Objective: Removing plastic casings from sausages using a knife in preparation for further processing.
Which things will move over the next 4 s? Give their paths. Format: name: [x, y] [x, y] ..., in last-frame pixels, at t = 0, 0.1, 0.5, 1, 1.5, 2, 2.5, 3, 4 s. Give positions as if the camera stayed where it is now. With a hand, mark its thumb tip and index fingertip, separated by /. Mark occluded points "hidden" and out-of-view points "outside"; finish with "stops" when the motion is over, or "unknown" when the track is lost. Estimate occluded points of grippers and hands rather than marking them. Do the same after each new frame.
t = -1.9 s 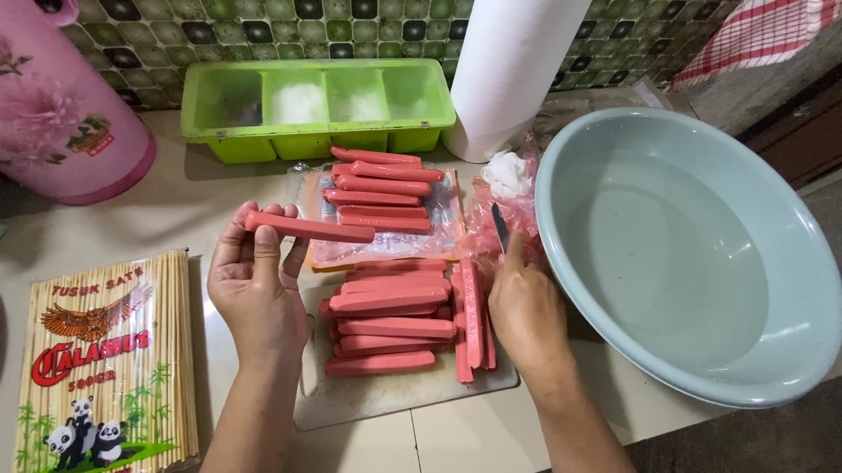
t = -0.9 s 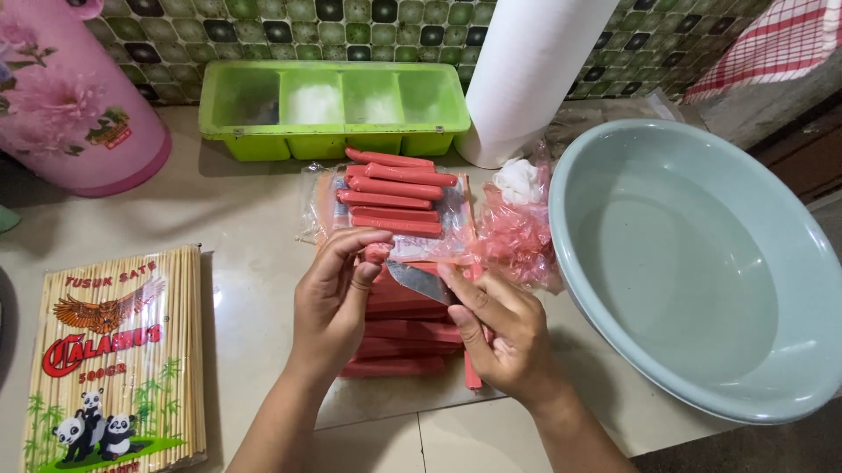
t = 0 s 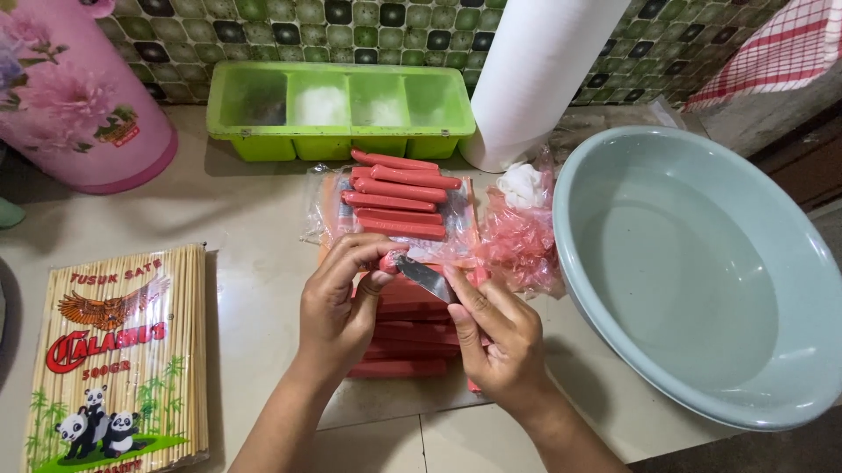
small knife with green handle: [443, 289] [443, 290] [485, 275] [466, 303] [460, 278] [482, 254] [536, 251] [533, 232] [513, 260]
red sausage: [387, 264] [386, 264] [411, 275] [416, 283] [421, 284] [393, 287] [354, 233] [345, 230] [345, 232]
strip of clear plastic casing: hidden hidden hidden hidden hidden [444, 262] [471, 235] [511, 232] hidden
left hand: [387, 265]/[402, 249] [387, 265]/[401, 251] [415, 284]/[446, 272] [406, 287]/[418, 253] [428, 301]/[439, 272] [422, 290]/[409, 265] [318, 235]/[297, 209] [311, 229]/[292, 210] [312, 229]/[293, 204]
right hand: [456, 309]/[450, 268] [454, 310]/[450, 268] [492, 299]/[486, 259] [484, 313]/[452, 270] [479, 303]/[457, 267] [493, 277]/[477, 242] [540, 256]/[529, 267] [532, 255]/[546, 207] [517, 271]/[539, 237]

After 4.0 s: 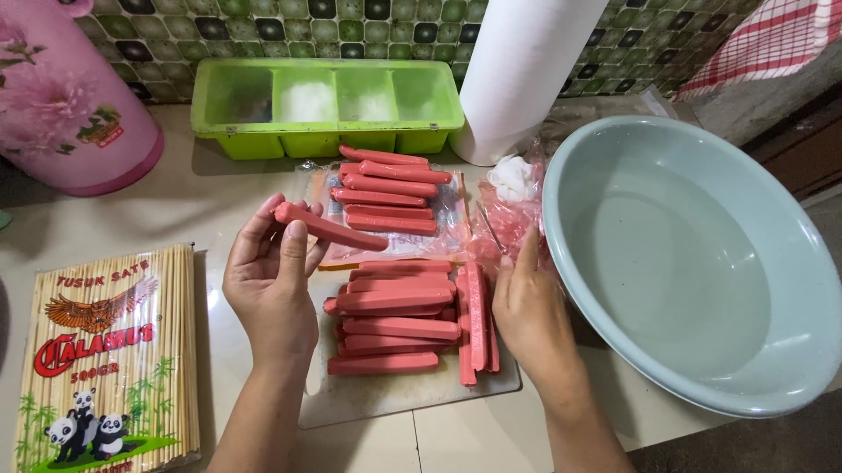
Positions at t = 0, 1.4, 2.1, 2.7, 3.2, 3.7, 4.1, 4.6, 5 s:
small knife with green handle: [504, 254] [448, 294] [434, 308] [446, 278] [471, 254] [527, 244] [547, 240] [511, 237] [506, 258]
red sausage: [331, 229] [347, 242] [390, 276] [385, 274] [356, 268] [351, 230] [354, 226] [375, 235] [429, 301]
clear pinkish plastic casing: hidden hidden hidden [419, 270] [426, 251] [465, 228] [486, 224] [493, 227] hidden
left hand: [298, 226]/[278, 202] [352, 254]/[360, 223] [392, 283]/[407, 265] [393, 284]/[410, 251] [375, 271]/[381, 247] [322, 231]/[304, 206] [314, 226]/[298, 211] [349, 240]/[330, 221] [419, 286]/[407, 245]
right hand: [508, 264]/[529, 230] [447, 314]/[447, 265] [442, 323]/[426, 272] [463, 301]/[438, 262] [487, 285]/[472, 246] [539, 256]/[537, 210] [559, 246]/[561, 202] [506, 253]/[518, 212] [502, 272]/[528, 232]

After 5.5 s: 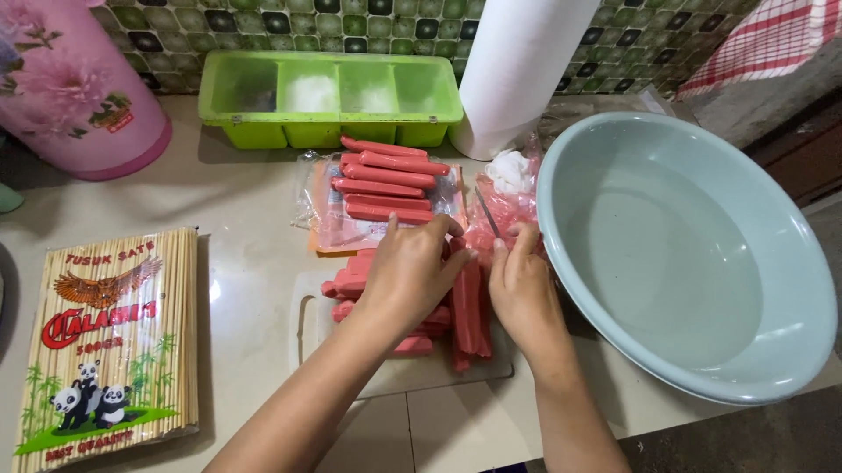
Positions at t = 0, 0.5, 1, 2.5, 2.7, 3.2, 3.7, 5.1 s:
small knife with green handle: [497, 234] [500, 237] [494, 237] [468, 248] [454, 266] [435, 259] [433, 255] [442, 269]
red sausage: [466, 300] [470, 302] [457, 315] stops
red sausage: [388, 176] [388, 176] [388, 176] [369, 170] [390, 215] [372, 226] [371, 234] [402, 252]
left hand: [463, 258]/[454, 239] [464, 283]/[453, 251] [378, 222]/[383, 195] [374, 180]/[381, 152] [401, 223]/[406, 196] [385, 234]/[387, 209] [386, 240]/[393, 220] [413, 263]/[407, 241]
right hand: [498, 245]/[507, 231] [506, 247]/[517, 218] [500, 246]/[500, 222] [475, 261]/[470, 219] [458, 286]/[444, 251] [453, 278]/[440, 247] [450, 277]/[437, 245] [452, 285]/[434, 246]

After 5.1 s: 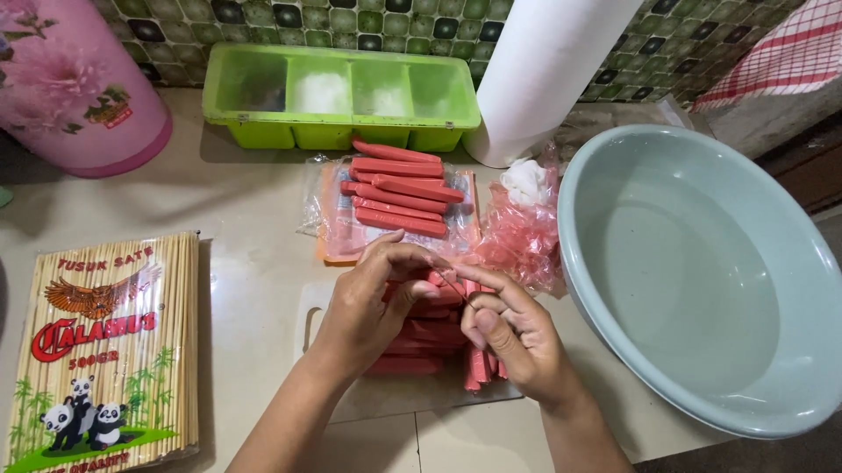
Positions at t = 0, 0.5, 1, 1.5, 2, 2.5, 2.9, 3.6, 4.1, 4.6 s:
small knife with green handle: [464, 294] [463, 282] [445, 311] [469, 298] [467, 295] [459, 296] [504, 264] [459, 309] [462, 286] [492, 290]
red sausage: [424, 276] [431, 275] [426, 277] [399, 259] [401, 259] [400, 257] [416, 260] [430, 258] [426, 257] [439, 276]
left hand: [434, 287]/[427, 263] [425, 282]/[441, 258] [392, 282]/[440, 256] [376, 246]/[408, 235] [392, 253]/[414, 239] [400, 255]/[413, 241] [398, 270]/[438, 252] [416, 280]/[444, 257] [434, 286]/[440, 263] [431, 281]/[451, 261]
right hand: [477, 313]/[454, 268] [483, 306]/[460, 269] [467, 330]/[443, 296] [476, 315]/[465, 282] [474, 314]/[465, 280] [464, 315]/[462, 281] [511, 289]/[495, 265] [464, 325]/[452, 278] [475, 313]/[456, 270] [500, 295]/[486, 255]

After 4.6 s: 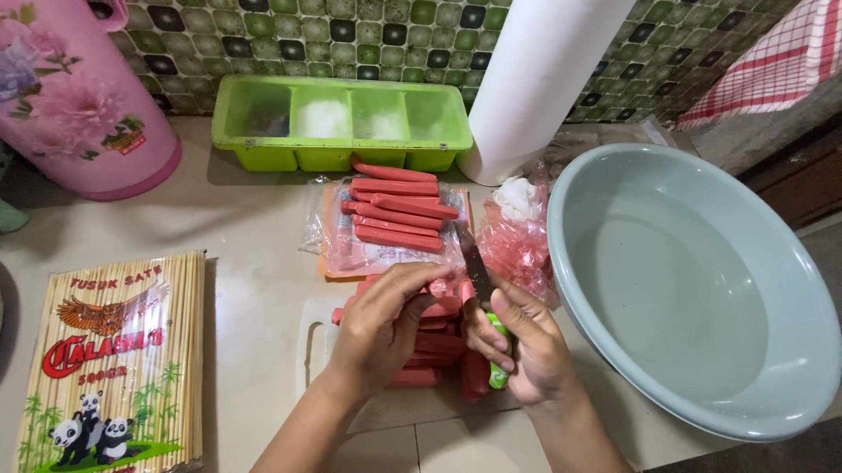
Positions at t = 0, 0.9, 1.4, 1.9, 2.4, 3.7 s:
small knife with green handle: [487, 300] [468, 302] [459, 300] [482, 290] [509, 274] [515, 262]
red sausage: [435, 285] [436, 280] [430, 282] [410, 289] [368, 237] [359, 234]
left hand: [428, 290]/[446, 271] [436, 293]/[421, 248] [440, 292]/[430, 274] [433, 293]/[421, 287] [316, 236]/[301, 230] [298, 229]/[285, 230]
right hand: [494, 304]/[481, 266] [474, 301]/[451, 264] [468, 309]/[445, 272] [482, 294]/[470, 257] [513, 272]/[511, 236] [510, 277]/[526, 246]

